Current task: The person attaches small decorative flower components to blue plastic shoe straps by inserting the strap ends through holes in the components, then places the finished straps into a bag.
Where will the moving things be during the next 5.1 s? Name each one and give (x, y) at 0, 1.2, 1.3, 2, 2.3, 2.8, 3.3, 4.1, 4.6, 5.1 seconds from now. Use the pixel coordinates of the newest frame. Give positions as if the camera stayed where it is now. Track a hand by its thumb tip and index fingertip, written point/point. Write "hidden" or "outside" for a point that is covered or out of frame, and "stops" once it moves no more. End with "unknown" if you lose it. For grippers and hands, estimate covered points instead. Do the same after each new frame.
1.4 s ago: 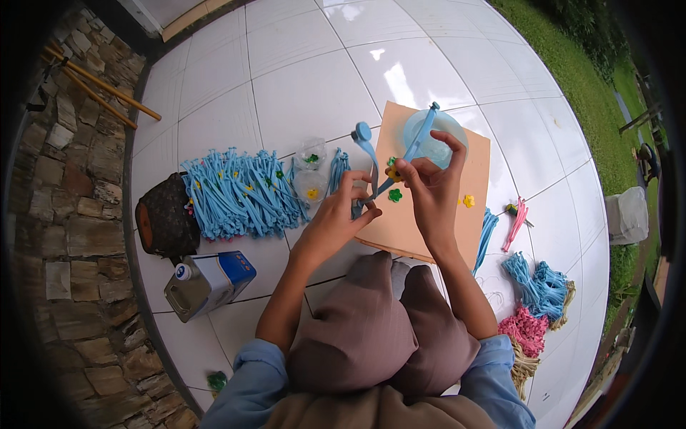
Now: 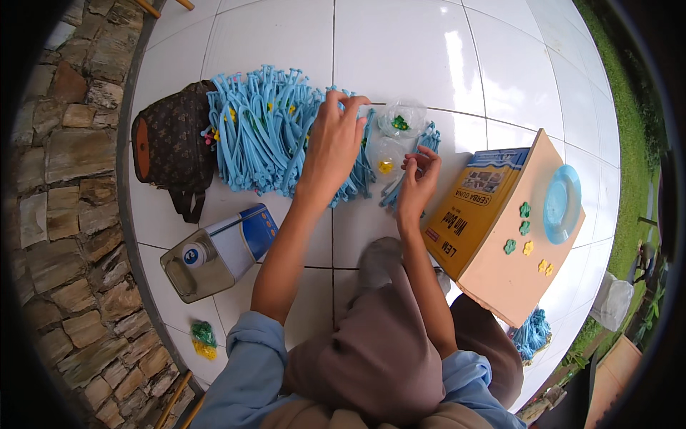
blue plastic shoe strap: hidden (413, 149) (415, 148) (419, 146) (506, 166) (609, 345) (581, 358) (550, 337) (527, 272) (484, 210)
left hand: (363, 126)/(369, 108) (390, 154)/(395, 158) (388, 153)/(393, 155) (398, 162)/(409, 139) (454, 175)/(493, 141) (583, 340)/(585, 316) (557, 364)/(559, 338) (548, 335)/(542, 333) (520, 274)/(516, 274) (479, 214)/(464, 218)
right hand: (408, 161)/(417, 150) (405, 180)/(414, 158) (404, 179)/(413, 158) (414, 160)/(446, 137) (521, 188)/(548, 132) unknown

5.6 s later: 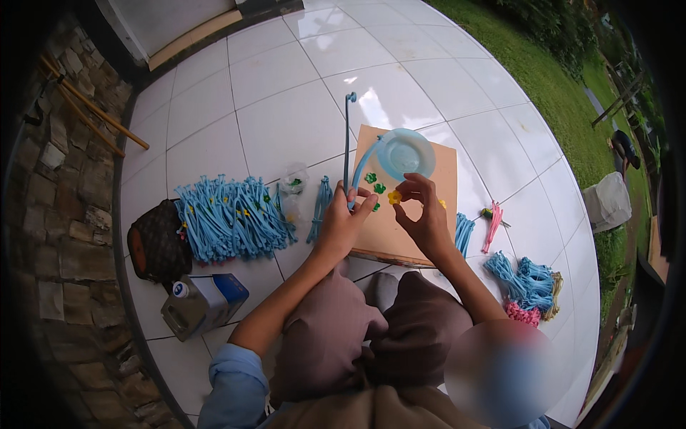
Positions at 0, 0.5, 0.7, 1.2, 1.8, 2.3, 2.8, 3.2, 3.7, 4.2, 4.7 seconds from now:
blue plastic shoe strap: (352, 191) (363, 199) (360, 195) (373, 196) (377, 196) (364, 202) (285, 151) (327, 202) (326, 217) (333, 210) (319, 205)
yellow plastic flower: (394, 197) (394, 196) (403, 185) (391, 186) (391, 189) (380, 183) (290, 97) hidden hidden hidden hidden
left hand: (373, 196)/(352, 200) (384, 197)/(366, 202) (375, 190)/(364, 197) (379, 195)/(370, 193) (383, 202)/(374, 199) (369, 209)/(357, 203) (274, 123)/(270, 139) (288, 201)/(274, 172) (316, 213)/(319, 208) (309, 205)/(313, 200) (298, 186)/(319, 196)
right hand: (394, 209)/(403, 177) (401, 211)/(403, 194) (406, 192)/(430, 173) (398, 184)/(421, 179) (393, 185)/(419, 177) (377, 181)/(411, 161) (325, 194)/(341, 164) (337, 200)/(355, 166) (390, 239)/(399, 198) (422, 224)/(470, 173) (406, 230)/(416, 192)

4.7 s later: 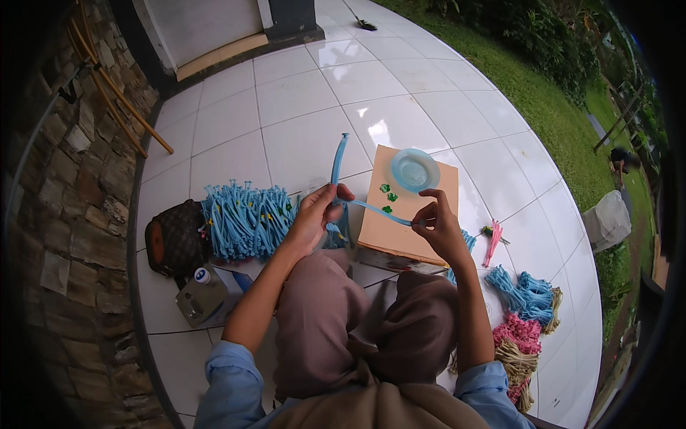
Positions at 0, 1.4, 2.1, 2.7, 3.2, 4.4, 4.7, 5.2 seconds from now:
blue plastic shoe strap: (345, 201) (341, 202) (348, 210) (353, 211) (371, 200) (377, 205) (380, 200) (350, 184)
green plastic flower: (387, 210) (387, 210) (378, 210) (375, 214) (385, 197) (386, 197) (388, 189) (369, 182)
left hand: (331, 182)/(346, 192) (344, 199)/(342, 215) (368, 207)/(367, 213) (370, 212)/(371, 215) (368, 197)/(372, 212) (373, 201)/(373, 216) (374, 201)/(374, 217) (339, 190)/(327, 149)
right hand: (415, 226)/(423, 194) (390, 219)/(385, 198) (385, 219)/(386, 185) (384, 225)/(378, 203) (392, 196)/(413, 186) (381, 192)/(416, 170) (387, 183)/(424, 155) (409, 171)/(416, 162)

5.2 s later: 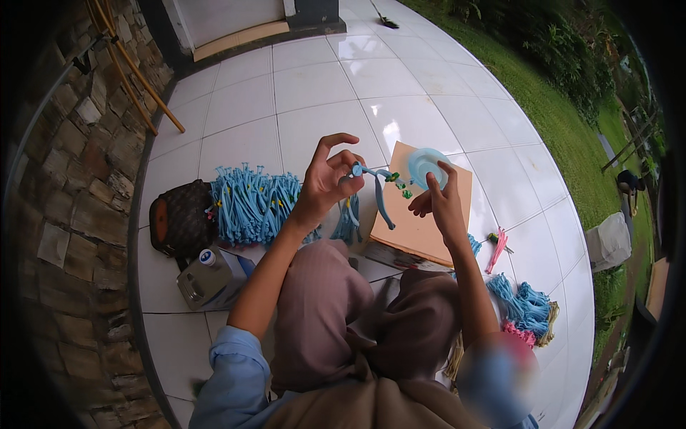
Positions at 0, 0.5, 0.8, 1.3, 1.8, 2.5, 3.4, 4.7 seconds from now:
blue plastic shoe strap: (374, 177) (378, 167) (371, 167) (372, 180) (365, 191) (291, 210) (291, 210) hidden
blue plastic shoe strap: hidden hidden hidden hidden hidden hidden (351, 216) (404, 196)
yellow plastic flower: hidden (375, 157) (364, 146) (357, 164) (351, 173) (276, 201) (276, 201) hidden
green plastic flower: (393, 177) (388, 150) (377, 140) (372, 159) (371, 168) (300, 197) (300, 197) hidden
left hand: (366, 181)/(356, 139) (368, 117)/(354, 85) (359, 104)/(345, 85) (351, 132)/(342, 119) (344, 140)/(335, 129) (284, 214)/(266, 201) (347, 225)/(343, 223) (371, 194)/(362, 140)
right hand: (431, 171)/(438, 163) (375, 197)/(385, 164) (398, 213)/(385, 195) (431, 223)/(407, 204) (382, 220)/(377, 211) (317, 222)/(316, 216) (351, 231)/(364, 220) (425, 209)/(413, 220)

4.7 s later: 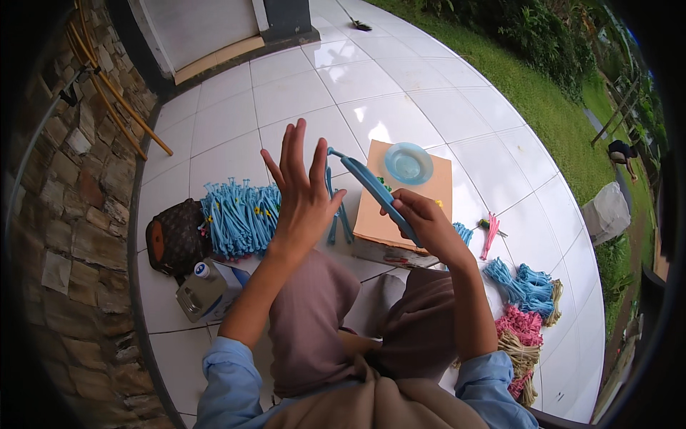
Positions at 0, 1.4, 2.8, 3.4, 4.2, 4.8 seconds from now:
blue plastic shoe strap: (372, 188) (377, 199) (371, 180) (361, 175) (367, 171) (385, 174)
green plastic flower: (387, 188) (387, 188) hidden (380, 182) (380, 172) (395, 165)
left hand: (341, 191)/(321, 139) (376, 200)/(377, 219) (373, 172)/(380, 185) (372, 172)/(374, 179) (372, 163)/(375, 181) (383, 169)/(386, 190)
right hand: (394, 198)/(385, 210) (435, 173)/(461, 147) (398, 212)/(396, 195) (386, 185)/(387, 164) (393, 176)/(390, 161) (403, 165)/(420, 161)

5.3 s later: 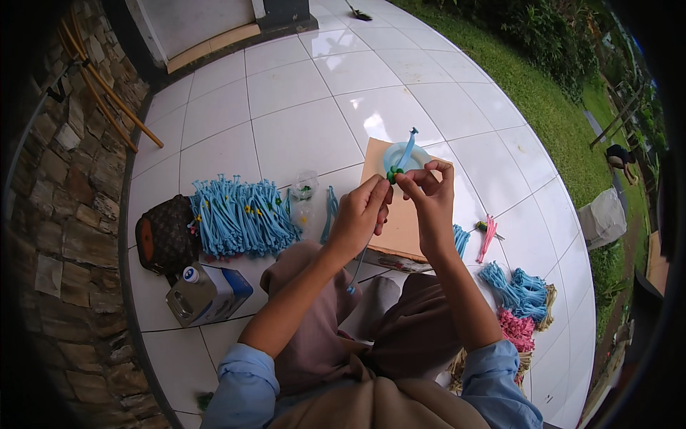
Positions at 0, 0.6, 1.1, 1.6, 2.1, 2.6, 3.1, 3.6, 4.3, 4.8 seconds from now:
blue plastic shoe strap: (388, 184) (388, 198) (320, 182) (359, 195) (373, 191) (384, 191) (374, 193) (374, 194) (372, 197) (382, 201)
green plastic flower: (394, 175) (401, 176) (312, 142) (342, 161) hidden hidden hidden hidden hidden hidden
yellow plastic flower: (425, 210) (425, 210) (425, 210) hidden hidden hidden (423, 205) (428, 194) (405, 201) (439, 187)
left hand: (384, 180)/(388, 202) (382, 188)/(392, 206) (310, 159)/(329, 156) (329, 182)/(318, 160) (353, 188)/(347, 188) (360, 186)/(363, 186) (381, 188)/(370, 190) (395, 191)/(373, 192) (399, 197)/(371, 191) (395, 195)/(382, 197)
right hand: (400, 176)/(426, 165) (401, 167)/(431, 144) (344, 203)/(353, 174) (364, 207)/(379, 162) (416, 206)/(419, 169) (422, 208)/(422, 193) (427, 208)/(424, 199) (426, 198)/(439, 186) (416, 219)/(418, 207) (439, 195)/(461, 180)

